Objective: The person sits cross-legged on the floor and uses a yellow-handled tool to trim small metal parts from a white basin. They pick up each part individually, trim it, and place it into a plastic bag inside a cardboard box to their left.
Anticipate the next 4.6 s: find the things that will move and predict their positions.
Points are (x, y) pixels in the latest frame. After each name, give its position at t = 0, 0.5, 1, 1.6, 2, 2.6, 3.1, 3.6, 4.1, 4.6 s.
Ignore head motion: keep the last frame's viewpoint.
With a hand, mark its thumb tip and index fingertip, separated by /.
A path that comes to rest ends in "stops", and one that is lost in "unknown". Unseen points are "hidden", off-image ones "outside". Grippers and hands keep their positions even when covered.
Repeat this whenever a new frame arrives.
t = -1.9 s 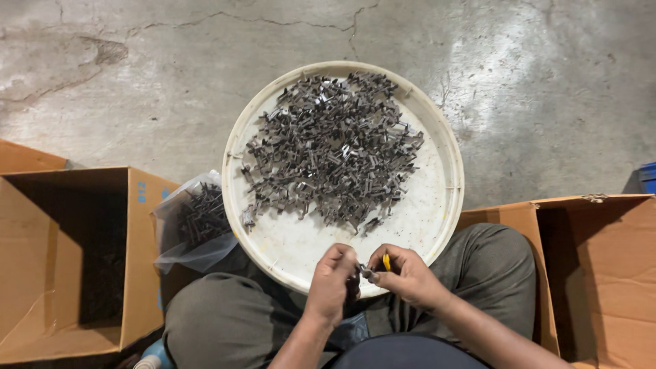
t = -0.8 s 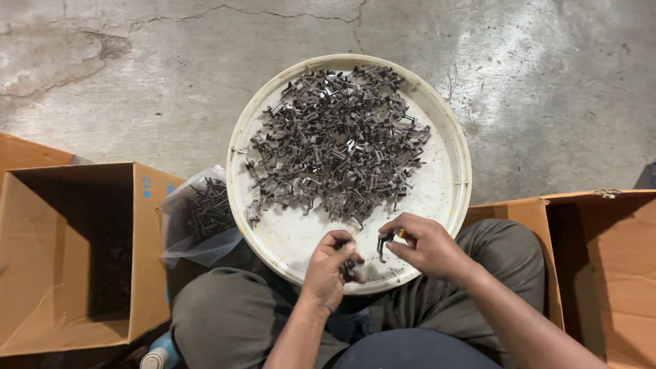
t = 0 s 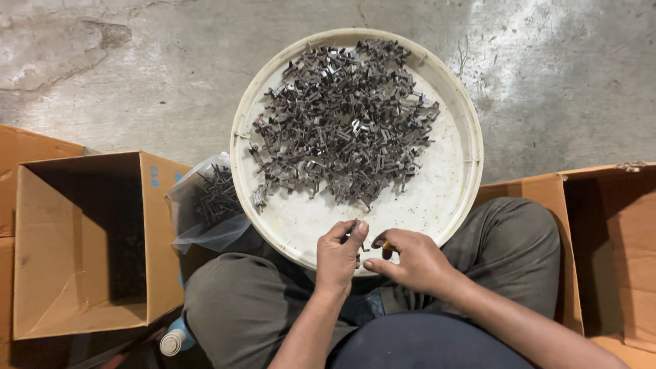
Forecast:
yellow-handled trimming knife: (388, 247) (387, 248) (394, 236) (400, 237) (400, 244) (414, 246) (418, 236) stops
small dark bent metal part: (359, 242) (365, 244) (352, 240) (373, 234) (372, 239) (379, 241) stops
left hand: (363, 227)/(365, 229) (371, 231)/(369, 232) (362, 226)/(364, 228) (368, 234)/(369, 230) (360, 235)/(367, 233) (369, 238)/(373, 234) (366, 236)/(376, 238) stops
right hand: (369, 266)/(386, 252) (373, 258)/(380, 255) (380, 239)/(385, 250) (385, 242)/(394, 238) (377, 261)/(398, 248) (377, 252)/(405, 252) (382, 241)/(410, 240) stops

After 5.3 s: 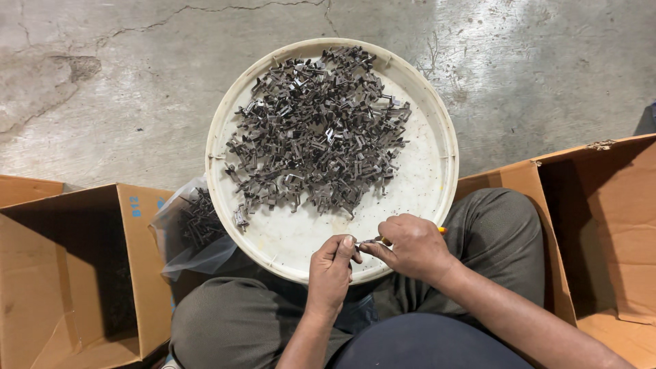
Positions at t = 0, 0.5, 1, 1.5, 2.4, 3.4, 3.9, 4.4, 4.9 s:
yellow-handled trimming knife: (398, 237) (387, 232) (394, 243) (391, 249) (384, 248) (376, 254) (378, 251) (381, 249) (372, 249)
small dark bent metal part: (361, 245) (362, 245) (368, 248) (365, 253) (358, 251) (360, 255) (357, 252) (361, 261) (350, 253)
left hand: (348, 239)/(360, 245) (346, 238)/(359, 244) (356, 239)/(368, 248) (349, 237)/(362, 245) (347, 236)/(354, 244) (352, 238)/(358, 249) (347, 237)/(352, 249) (361, 245)/(364, 253) (340, 234)/(347, 245)
right hand: (364, 247)/(391, 242) (366, 247)/(388, 238) (373, 234)/(367, 231) (368, 247)/(365, 247) (357, 275)/(377, 251) (357, 281)/(382, 258) (362, 278)/(374, 255) (368, 262)/(373, 263) (370, 255)/(361, 246)

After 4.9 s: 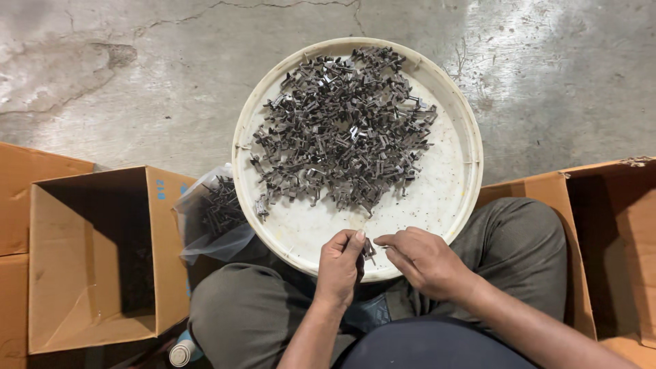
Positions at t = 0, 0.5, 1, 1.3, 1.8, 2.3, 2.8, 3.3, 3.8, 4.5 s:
yellow-handled trimming knife: (392, 248) (395, 254) (394, 253) (400, 244) (398, 248) (400, 253) (396, 253) (404, 250) (404, 244) (418, 244)
small dark bent metal part: (369, 250) (369, 249) (370, 250) (370, 246) (378, 253) (382, 258) (382, 258) (379, 253) (384, 245) (387, 247)
handful of small dark metal parts: (360, 266) (360, 266) (360, 265) (360, 265) (366, 272) (369, 278) (369, 275) (370, 270) (373, 272) (373, 274)
left hand: (360, 231)/(367, 242) (361, 230)/(367, 241) (363, 230)/(368, 242) (358, 229)/(367, 241) (359, 237)/(367, 245) (365, 240)/(372, 251) (368, 238)/(372, 252) (373, 237)/(379, 250) (374, 242)/(382, 244) (377, 241)/(380, 254)
right hand: (390, 254)/(381, 244) (387, 255)/(375, 240) (384, 257)/(377, 248) (389, 240)/(382, 235) (383, 285)/(386, 244) (382, 291)/(398, 253) (379, 286)/(410, 259) (383, 263)/(387, 249) (381, 258)/(388, 245) (380, 259)/(409, 252)

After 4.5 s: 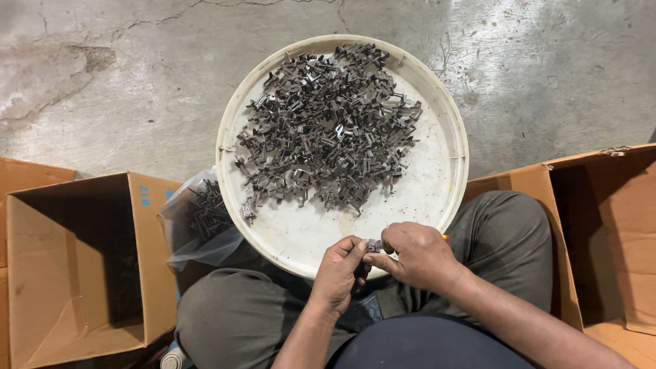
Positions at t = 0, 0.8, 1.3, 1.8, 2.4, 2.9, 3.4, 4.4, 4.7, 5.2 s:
yellow-handled trimming knife: (404, 242) (390, 244) (390, 223) (377, 186) (391, 232) (393, 231) (385, 222) (386, 231) (400, 240) (403, 241)
small dark bent metal part: (373, 246) (370, 244) (339, 243) hidden hidden hidden hidden hidden hidden hidden
small dark bent metal part: hidden hidden hidden (329, 193) (364, 216) (361, 222) (363, 240) (358, 233) (368, 239) (370, 244)
handful of small dark metal parts: (361, 274) (359, 272) (340, 255) (312, 235) (331, 249) (343, 254) (341, 246) (344, 257) (338, 244) (340, 247)
left hand: (363, 241)/(366, 253) (359, 240)/(364, 253) (316, 219)/(334, 218) (294, 216)/(302, 216) (337, 229)/(326, 233) (351, 226)/(355, 222) (366, 240)/(367, 238) (347, 228)/(351, 226) (357, 237)/(360, 232) (363, 241)/(364, 238)
right hand: (366, 258)/(396, 250) (367, 260)/(389, 246) (369, 234)/(369, 216) (338, 202)/(327, 186) (369, 216)/(371, 215) (372, 223)/(368, 209) (375, 232)/(381, 228) (365, 253)/(373, 227) (364, 253)/(388, 243) (366, 253)/(390, 247)

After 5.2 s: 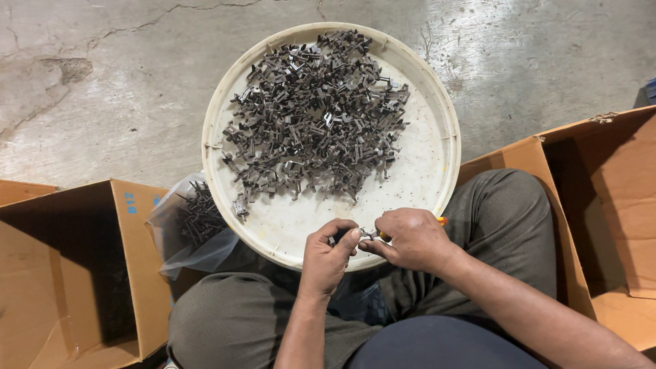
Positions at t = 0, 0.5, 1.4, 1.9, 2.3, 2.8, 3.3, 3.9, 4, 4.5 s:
yellow-handled trimming knife: (400, 230) (397, 228) (398, 220) (397, 223) (397, 224) (397, 224) (397, 219) (398, 223) (397, 222) (393, 218)
handful of small dark metal parts: (336, 241) (337, 238) (351, 251) (352, 253) (352, 252) (349, 255) (348, 258) (349, 257) (349, 257) (345, 247)
left hand: (359, 232)/(361, 230) (359, 231)/(358, 227) (356, 225)/(362, 233) (357, 225)/(363, 235) (354, 223)/(362, 234) (352, 223)/(358, 234) (348, 223)/(355, 234) (350, 223)/(357, 234) (349, 224)/(356, 233) (355, 227)/(361, 228)
right hand: (364, 245)/(388, 237) (363, 241)/(389, 238) (367, 234)/(390, 224) (367, 234)/(392, 227) (367, 235)/(391, 230) (366, 237)/(390, 230) (364, 236)/(392, 225) (364, 238)/(390, 231) (365, 237)/(392, 227) (372, 229)/(371, 221)

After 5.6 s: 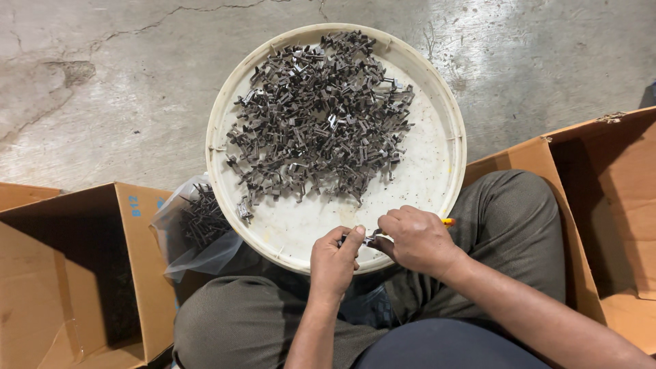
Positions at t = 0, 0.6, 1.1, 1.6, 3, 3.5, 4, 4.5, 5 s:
yellow-handled trimming knife: (407, 229) (387, 227) (393, 220) (388, 224) (379, 245) (391, 236) (394, 241) (376, 239) (376, 243)
small dark bent metal part: (368, 239) (364, 230) (374, 241) (365, 243) (364, 249) (365, 248) (365, 253) (355, 245) (361, 247)
handful of small dark metal parts: (345, 244) (346, 245) (351, 252) (349, 253) (353, 260) (356, 261) (355, 264) (343, 258) (348, 261)
left hand: (361, 227)/(363, 241) (354, 222)/(361, 232) (362, 227)/(368, 229) (355, 225)/(359, 229) (359, 226)/(363, 233) (359, 228)/(360, 232) (361, 233)/(365, 236) (342, 229)/(347, 228) (348, 232)/(352, 230)
right hand: (374, 242)/(389, 234) (367, 237)/(368, 231) (379, 228)/(379, 232) (371, 239)/(368, 228) (363, 270)/(386, 248) (376, 252)/(375, 247) (377, 232)/(373, 241) (359, 275)/(378, 246) (357, 276)/(383, 250)

